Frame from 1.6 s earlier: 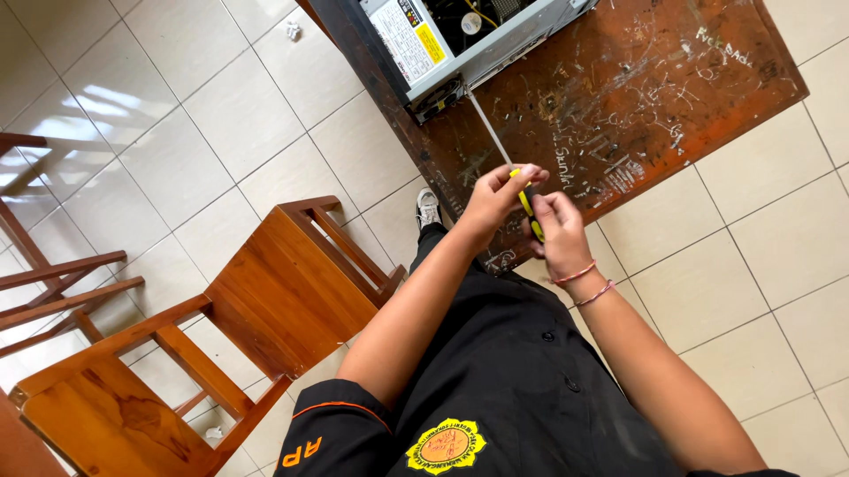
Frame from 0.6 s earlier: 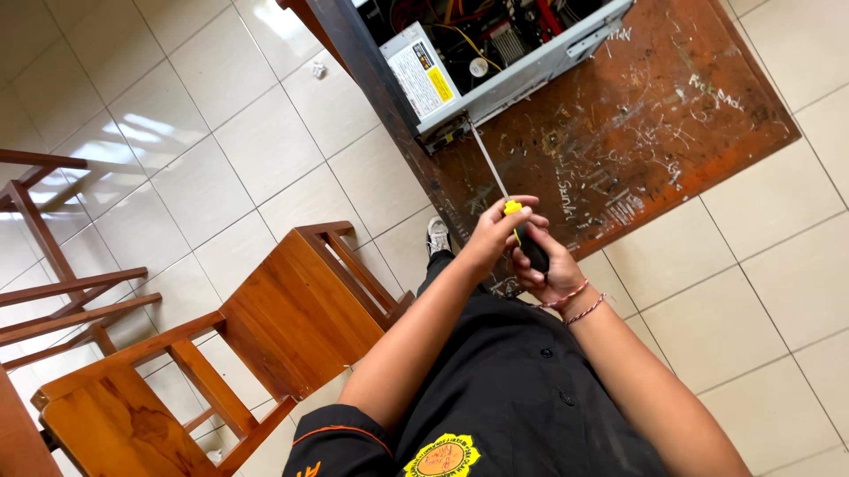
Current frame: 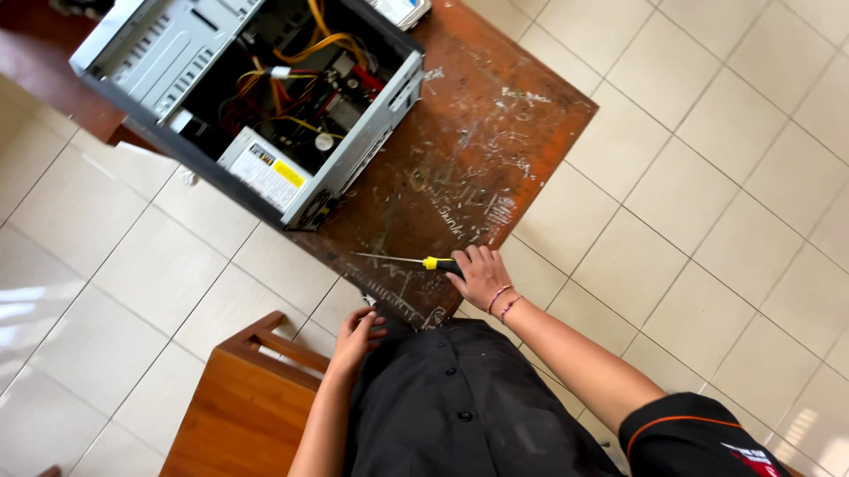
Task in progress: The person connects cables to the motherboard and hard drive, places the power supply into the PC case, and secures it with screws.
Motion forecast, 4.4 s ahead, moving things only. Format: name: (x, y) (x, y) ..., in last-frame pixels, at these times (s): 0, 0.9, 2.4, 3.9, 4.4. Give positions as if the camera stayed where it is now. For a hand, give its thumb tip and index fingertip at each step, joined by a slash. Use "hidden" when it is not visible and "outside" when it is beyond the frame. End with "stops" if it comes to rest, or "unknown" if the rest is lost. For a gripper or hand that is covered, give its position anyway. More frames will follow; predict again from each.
left hand: (374, 312)/(374, 309) (364, 308)/(360, 277) (289, 228)/(277, 195) (284, 174)/(234, 164) (290, 189)/(234, 146)
right hand: (447, 274)/(454, 255) (486, 196)/(485, 191) (301, 220)/(315, 219) (301, 222)/(315, 221) (303, 222)/(314, 227)

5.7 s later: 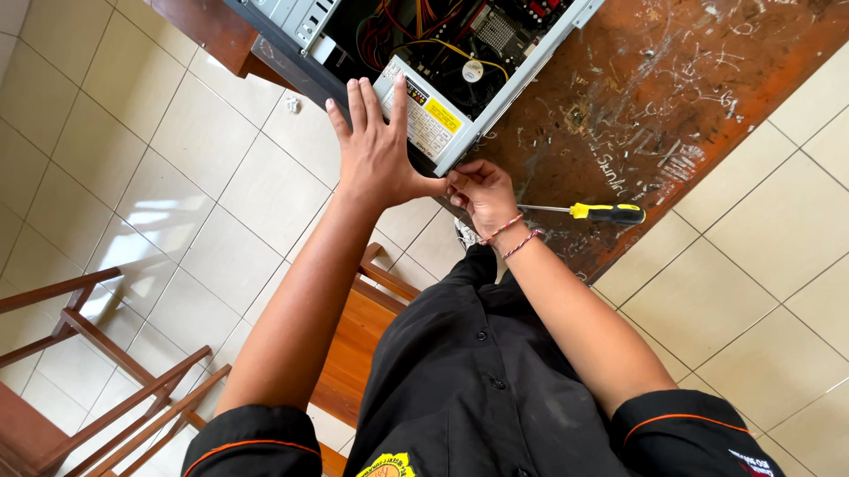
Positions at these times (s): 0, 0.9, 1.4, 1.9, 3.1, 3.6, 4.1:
yellow and black screwdriver: (576, 211) (605, 224) (619, 231) (564, 236) stops
left hand: (455, 188)/(398, 76) (468, 160)/(427, 125) (458, 175)/(420, 123) (454, 170)/(432, 134) stops

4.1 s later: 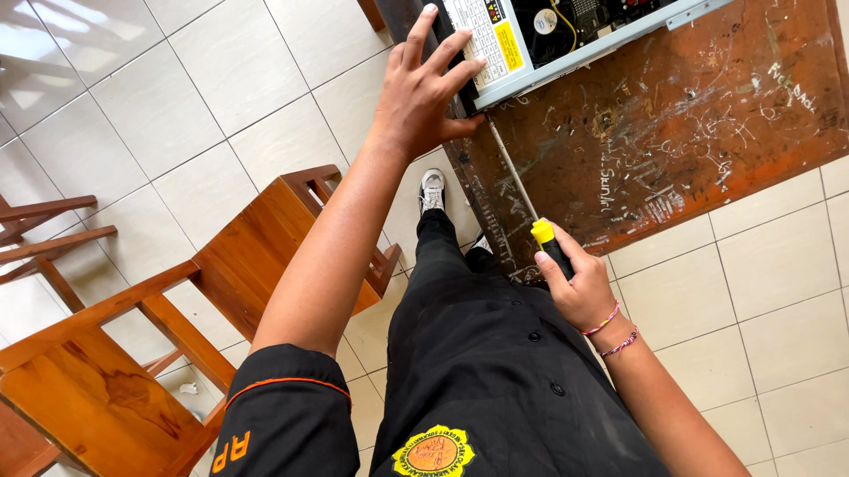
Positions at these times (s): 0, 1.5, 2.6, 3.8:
yellow and black screwdriver: (540, 227) (631, 302) (616, 307) (527, 224)
small metal screw: hidden (553, 175) (544, 185) (485, 114)
left hand: (478, 113)/(479, 63) (540, 186)/(550, 174) (535, 191)/(542, 178) (478, 115)/(482, 113)
right hand: (541, 257)/(544, 223) (635, 334)/(645, 294) (622, 341)/(624, 297) (525, 250)/(531, 216)

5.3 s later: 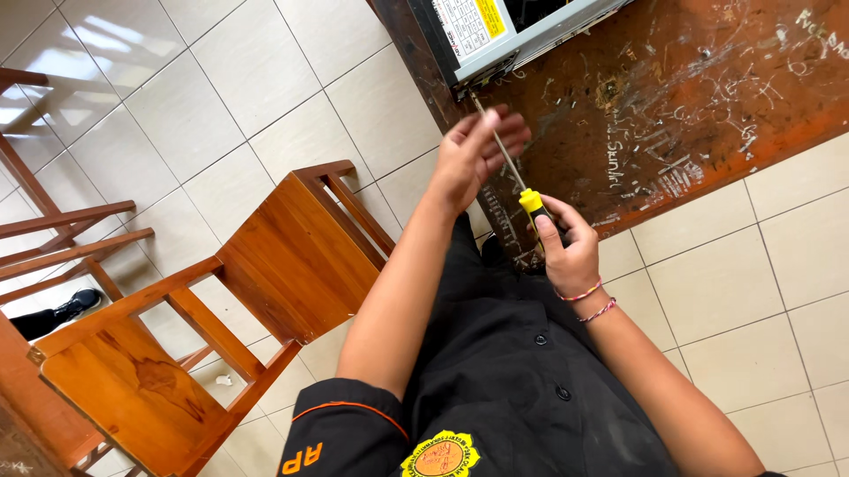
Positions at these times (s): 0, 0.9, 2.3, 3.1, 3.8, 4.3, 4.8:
yellow and black screwdriver: (528, 197) (528, 204) (527, 200) (509, 201) (511, 202) (510, 193) (584, 182)
left hand: (495, 115)/(504, 107) (543, 220)/(546, 185) (531, 209)/(547, 188) (527, 212)/(533, 199) (529, 210)/(533, 204) (527, 196)/(517, 189) (489, 251)/(487, 238)
right hand: (541, 216)/(537, 199) (547, 217)/(539, 221) (544, 205)/(527, 224) (513, 220)/(510, 229) (519, 234)/(517, 240) (524, 214)/(510, 209) (575, 204)/(591, 187)

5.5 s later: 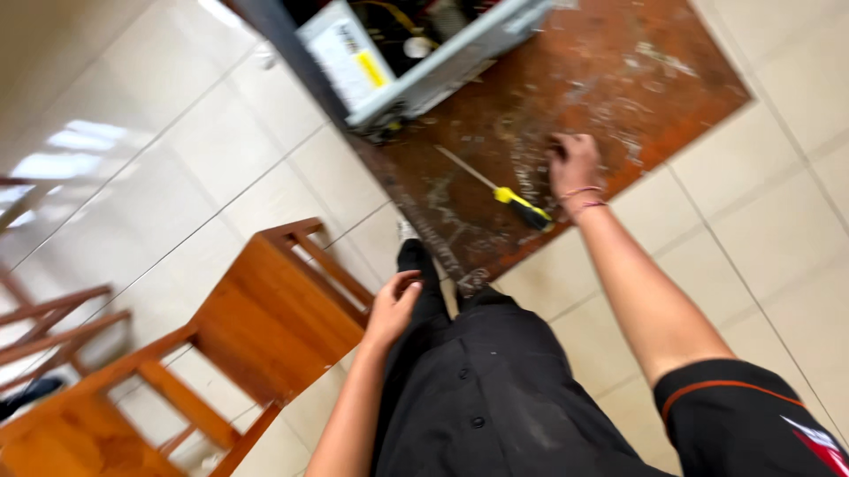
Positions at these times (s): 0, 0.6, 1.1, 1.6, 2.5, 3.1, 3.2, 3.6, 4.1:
left hand: (417, 285)/(419, 271) (332, 147)/(324, 113) (367, 134)/(369, 79) (364, 134)/(369, 83) (363, 133)/(366, 81) (363, 134)/(366, 83) (364, 135)/(367, 84) (364, 139)/(366, 85) (366, 145)/(325, 92)
right hand: (550, 152)/(552, 137) (448, 172)/(459, 159) (383, 156)/(388, 149) (375, 149)/(382, 146) (374, 149)/(390, 143) (375, 149)/(393, 146) (375, 150)/(392, 148) (377, 150)/(394, 144) (376, 149)/(389, 150)

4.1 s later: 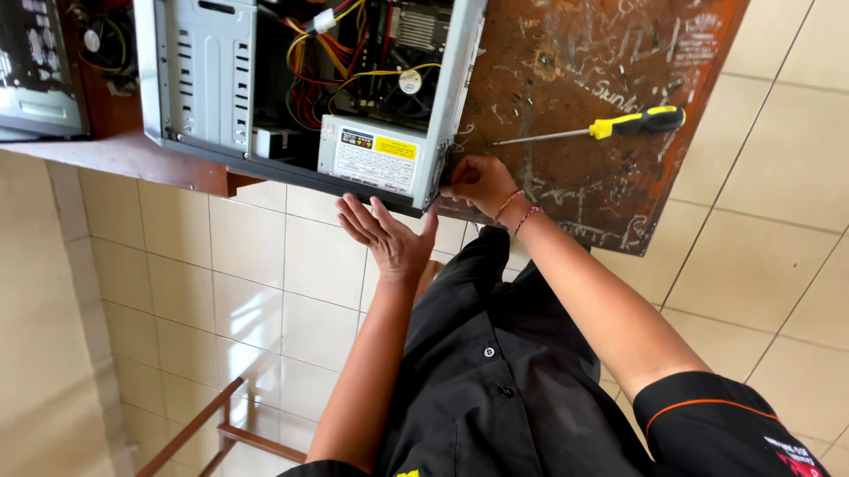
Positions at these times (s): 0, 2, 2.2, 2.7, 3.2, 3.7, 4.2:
yellow and black screwdriver: (597, 130) (608, 232) (590, 247) (565, 238) (558, 228) (553, 227) (548, 227)
small metal screw: (440, 191) hidden hidden (455, 194) stops
right hand: (443, 193)/(454, 184) (610, 252)/(616, 227) (593, 270)/(596, 246) (580, 257)/(570, 231) (572, 246)/(562, 220) (567, 244)/(557, 219) (563, 243)/(552, 218)

